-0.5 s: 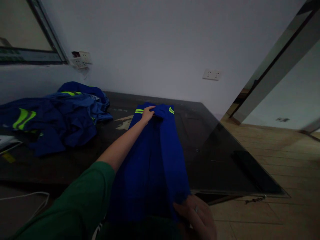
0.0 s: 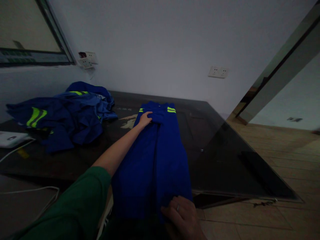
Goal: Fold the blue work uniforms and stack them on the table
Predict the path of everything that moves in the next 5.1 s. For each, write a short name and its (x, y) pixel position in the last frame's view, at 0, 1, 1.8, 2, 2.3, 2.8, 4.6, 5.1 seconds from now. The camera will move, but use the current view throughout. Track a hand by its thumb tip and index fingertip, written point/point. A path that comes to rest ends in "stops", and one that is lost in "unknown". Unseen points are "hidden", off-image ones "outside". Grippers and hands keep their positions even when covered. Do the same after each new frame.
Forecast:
blue work shirt with yellow stripes: (156, 155) (153, 142) (155, 134) (154, 129) (155, 136) (154, 136) (156, 140) (156, 142)
left hand: (150, 120)/(152, 113) (156, 126)/(165, 122) (149, 121)/(158, 117) (147, 116)/(155, 114) (145, 124)/(152, 120) (153, 126)/(160, 120) unknown

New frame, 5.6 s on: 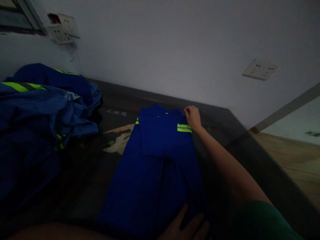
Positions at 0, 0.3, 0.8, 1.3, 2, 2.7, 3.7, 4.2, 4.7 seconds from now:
blue work shirt with yellow stripes: (158, 165) (158, 174) (157, 209) (155, 234) (156, 211) (157, 204) (154, 204) (154, 227) (155, 226)
left hand: outside/(210, 239) outside/(198, 233) outside unknown
right hand: (184, 112)/(183, 112) (176, 151)/(169, 152) (174, 155)/(168, 157) (171, 152)/(167, 150) (171, 160)/(164, 159) (171, 160)/(167, 161) (165, 153)/(161, 152) stops

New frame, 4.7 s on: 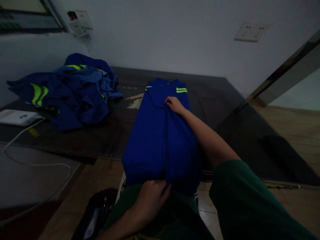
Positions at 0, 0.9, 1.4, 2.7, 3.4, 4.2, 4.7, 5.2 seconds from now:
blue work shirt with yellow stripes: (163, 130) (161, 134) (159, 133) (160, 130) (159, 129) (160, 130) (160, 134) (163, 137)
left hand: (169, 186)/(168, 196) (156, 192)/(158, 207) (147, 198)/(145, 207) (188, 182)/(189, 172) (184, 177)/(178, 175) (158, 168)/(164, 152) (161, 159)/(169, 147) (164, 174)/(171, 160)
right hand: (168, 104)/(165, 103) (166, 104)/(164, 104) (171, 99)/(170, 96) (185, 110)/(187, 112) (184, 111)/(187, 112) (189, 124)/(193, 125) (185, 183)/(183, 171) (197, 194)/(194, 191)

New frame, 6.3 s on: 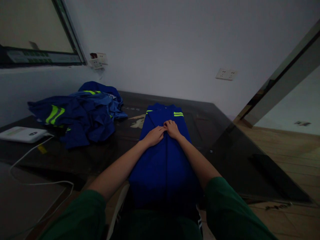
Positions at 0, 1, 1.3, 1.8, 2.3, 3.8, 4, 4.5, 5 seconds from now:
left hand: (163, 134)/(168, 131) (165, 129)/(167, 129) (169, 125)/(168, 126) (167, 128)/(167, 125) (165, 124)/(166, 123) (166, 208)/(170, 197) (170, 211)/(169, 202) (187, 206)/(191, 211) (180, 209)/(184, 211)
right hand: (164, 126)/(163, 124) (173, 124)/(171, 122) (172, 125)/(169, 123) (174, 126)/(172, 123) (167, 129)/(167, 124) (164, 133)/(163, 125) (163, 132)/(163, 125) (165, 128)/(163, 126) (163, 132)/(163, 126)

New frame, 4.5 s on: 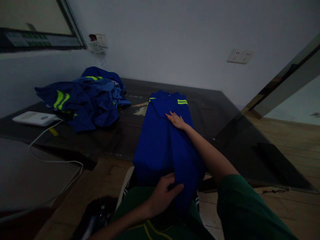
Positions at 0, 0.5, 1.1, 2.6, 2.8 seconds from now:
left hand: (185, 184)/(189, 189) (179, 187)/(182, 189) (175, 187)/(176, 193) (136, 171)/(138, 175) (139, 172)/(136, 164)

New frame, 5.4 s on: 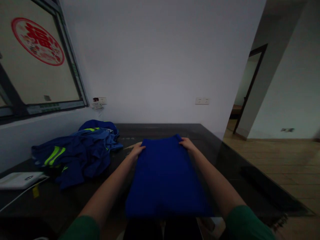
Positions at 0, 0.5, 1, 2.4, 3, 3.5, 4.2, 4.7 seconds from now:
blue work shirt with yellow stripes: (165, 173) (164, 178) (164, 177) (164, 187) (165, 182) (167, 183) (168, 179) (164, 175)
left hand: (148, 147)/(149, 147) (143, 147)/(143, 148) (145, 146)/(146, 149) (148, 146)/(148, 148) (148, 144)/(146, 147) (147, 146)/(146, 147) (138, 173)/(139, 165) (131, 200)/(133, 189)
right hand: (179, 145)/(177, 142) (181, 149)/(181, 149) (180, 147)/(181, 146) (176, 150)/(176, 149) (179, 146)/(183, 144) (180, 148)/(181, 147) (167, 149)/(166, 144) (144, 148)/(146, 147)

